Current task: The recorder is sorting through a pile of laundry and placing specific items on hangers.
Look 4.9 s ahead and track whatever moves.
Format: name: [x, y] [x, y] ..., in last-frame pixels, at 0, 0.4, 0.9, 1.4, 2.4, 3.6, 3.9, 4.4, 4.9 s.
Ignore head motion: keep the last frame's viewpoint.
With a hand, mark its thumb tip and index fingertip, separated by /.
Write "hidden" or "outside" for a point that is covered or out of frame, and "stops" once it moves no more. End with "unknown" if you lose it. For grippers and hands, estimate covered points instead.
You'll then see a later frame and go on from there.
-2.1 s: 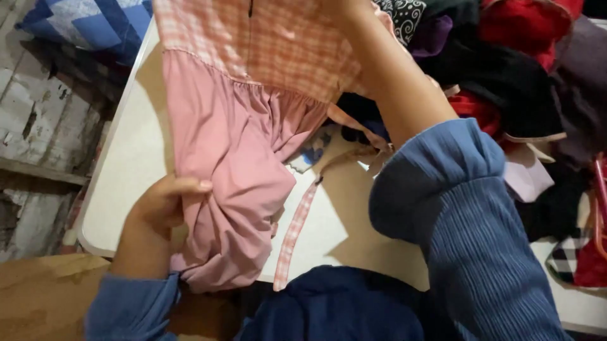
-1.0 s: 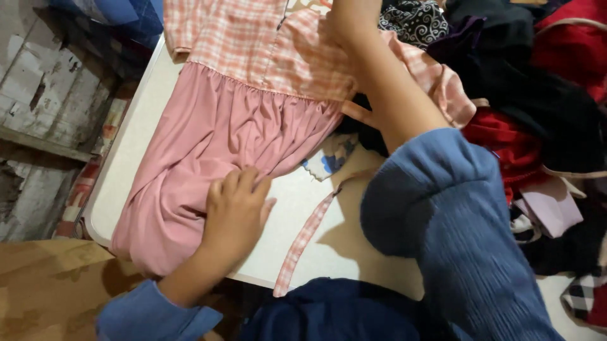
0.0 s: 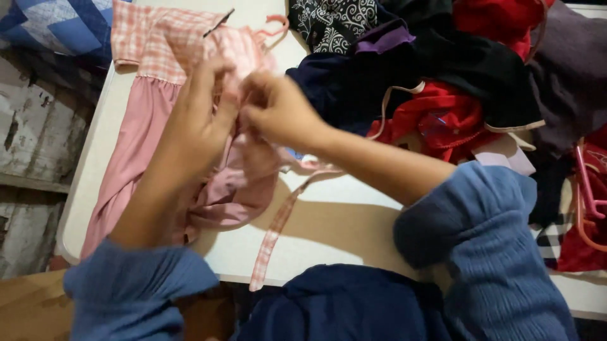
pink dress with plaid bodice: [175, 118] [178, 122] [183, 116] [168, 107] [185, 107] [179, 86] stops
peach plastic hanger: [266, 33] [266, 33] [261, 41] [256, 32] [242, 9] stops
gray-purple blouse: [569, 76] [569, 76] [569, 76] [569, 76] [569, 76] [579, 113] [493, 89] [464, 147] [286, 149]
navy garment: [337, 90] [337, 90] [331, 95] [327, 109] [323, 126] [346, 142] [346, 144] [320, 100] [320, 100]
left hand: [237, 94]/[233, 72] [283, 105]/[275, 73] [280, 88]/[273, 68] [263, 5]/[259, 3] [277, 86]/[283, 63] [331, 141]/[357, 85] [328, 142]/[350, 87] [314, 146]/[331, 116] [152, 95]/[157, 71]
right hand: [244, 113]/[238, 103] [303, 137]/[297, 122] [370, 119]/[366, 91] [376, 143]/[373, 135] [390, 171]/[378, 152] [576, 79]/[593, 41] [461, 109]/[471, 62] [362, 207]/[335, 170] [450, 184]/[441, 129]

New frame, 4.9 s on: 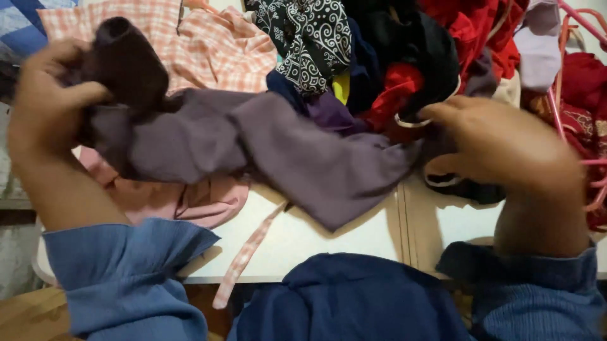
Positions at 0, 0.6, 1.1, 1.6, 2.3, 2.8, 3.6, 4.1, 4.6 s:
gray-purple blouse: [261, 147] [294, 159] [299, 119] [332, 105] [307, 99] [292, 97] [289, 99] [290, 92] [307, 156]
left hand: [111, 101]/[114, 75] [265, 161]/[276, 126] [178, 55]/[151, 65] [216, 72]/[206, 61] [322, 165]/[332, 142] [333, 177]/[338, 144] [333, 168]/[338, 146] [304, 114]/[304, 114] [292, 125]/[310, 134]
right hand: [430, 170]/[417, 115] [431, 142]/[428, 127] [435, 136]/[433, 104] [512, 21]/[491, 26] [461, 34]/[484, 8] [431, 132]/[421, 95] [428, 135]/[410, 105] [441, 149]/[405, 101] [456, 153]/[431, 146]

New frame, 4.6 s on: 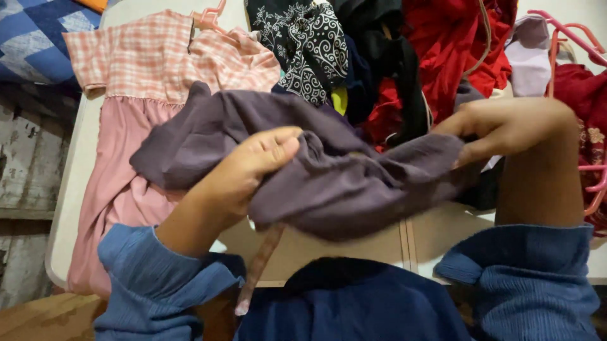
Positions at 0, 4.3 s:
gray-purple blouse: [308, 166] [323, 182]
pink plastic hanger: [580, 109] [446, 95]
left hand: [294, 138]/[310, 146] [286, 166]/[284, 150]
right hand: [451, 162]/[428, 156] [503, 81]/[507, 66]

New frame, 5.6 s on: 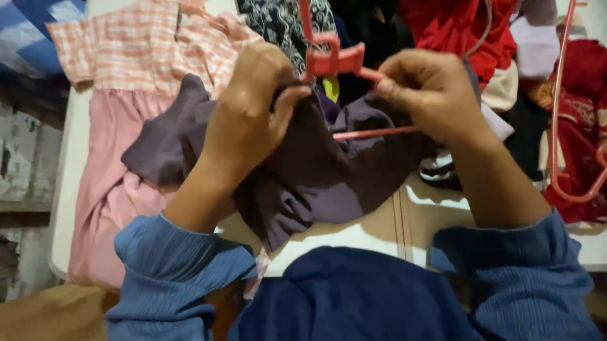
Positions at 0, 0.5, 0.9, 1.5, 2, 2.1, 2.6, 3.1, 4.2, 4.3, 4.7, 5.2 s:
gray-purple blouse: [308, 170] [320, 160] [314, 160] [301, 155] [297, 151] [298, 151] [310, 146] [309, 145] [312, 165] [278, 143] [272, 148] [268, 149]
pink plastic hanger: [341, 90] [335, 89] [319, 67] [302, 51] [296, 43] [297, 43] [309, 44] [312, 44] [343, 103] [363, 159] [371, 163] [370, 165]
left hand: [298, 92]/[282, 77] [271, 105]/[271, 90] [260, 95]/[253, 82] [245, 95]/[233, 80] [236, 88]/[227, 78] [236, 89]/[227, 79] [255, 97]/[249, 90] [258, 98]/[257, 93] [303, 154]/[305, 141] [321, 195]/[327, 179] [328, 166]/[329, 153] [325, 164]/[324, 152]
right hand: [378, 90]/[377, 86] [384, 80]/[392, 60] [570, 4]/[555, 7] [347, 136]/[329, 103] [355, 131]/[335, 100] [356, 133]/[341, 110] [388, 81]/[399, 64] [394, 72]/[402, 62] [412, 77]/[433, 8] [392, 133]/[376, 105] [372, 171]/[365, 159] [335, 160]/[343, 159]

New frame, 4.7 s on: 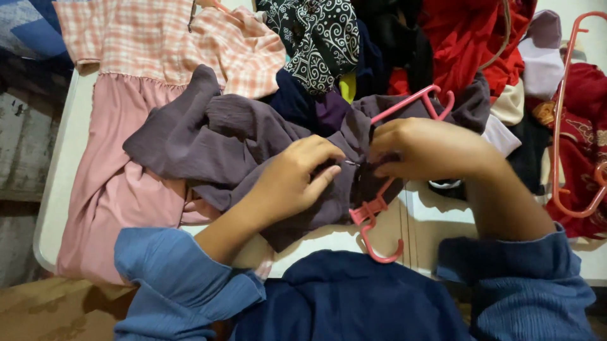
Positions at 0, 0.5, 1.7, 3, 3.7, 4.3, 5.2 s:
gray-purple blouse: [280, 152] [275, 152] [269, 151] stops
left hand: [337, 172]/[339, 160] [333, 170]/[332, 158] [325, 159]/[331, 139] [333, 160]/[328, 152] [335, 162]/[325, 162] [335, 162]/[324, 163] [337, 165]/[334, 150]
right hand: [380, 179]/[373, 166] [342, 166]/[351, 165] [339, 161]/[340, 152] [345, 160]/[344, 161] [343, 163]/[341, 163] [345, 164]/[345, 164] [348, 163]/[344, 163]

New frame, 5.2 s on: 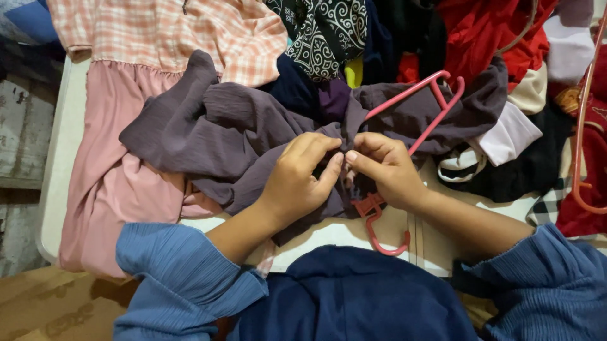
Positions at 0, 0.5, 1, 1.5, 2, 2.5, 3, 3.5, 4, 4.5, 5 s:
gray-purple blouse: [270, 147] [274, 147] [278, 146] [280, 146] [274, 147] [258, 144] [258, 145] [296, 182] [317, 174] [289, 154] [310, 161]
pink plastic hanger: [381, 166] [381, 166] [381, 166] [381, 166] [381, 166] [381, 166] [381, 166] [381, 166] [378, 171] [376, 171] [299, 104]
left hand: [339, 158]/[336, 143] [339, 159]/[337, 142] [338, 159]/[340, 142] [338, 158]/[331, 154] [337, 165]/[327, 158] [322, 151]/[315, 153] [317, 151]/[308, 149] [299, 144]/[290, 143] [307, 147]/[303, 128] [344, 223]/[374, 189] [260, 135]/[263, 104]
right hand: [350, 156]/[347, 156] [347, 158]/[348, 148] [341, 163]/[348, 162] [344, 158]/[353, 163] [342, 159]/[344, 169] [339, 169]/[334, 161] [346, 171]/[336, 168] [362, 193]/[368, 203] [420, 171]/[408, 148] [439, 134]/[437, 119] [385, 146]/[377, 138]

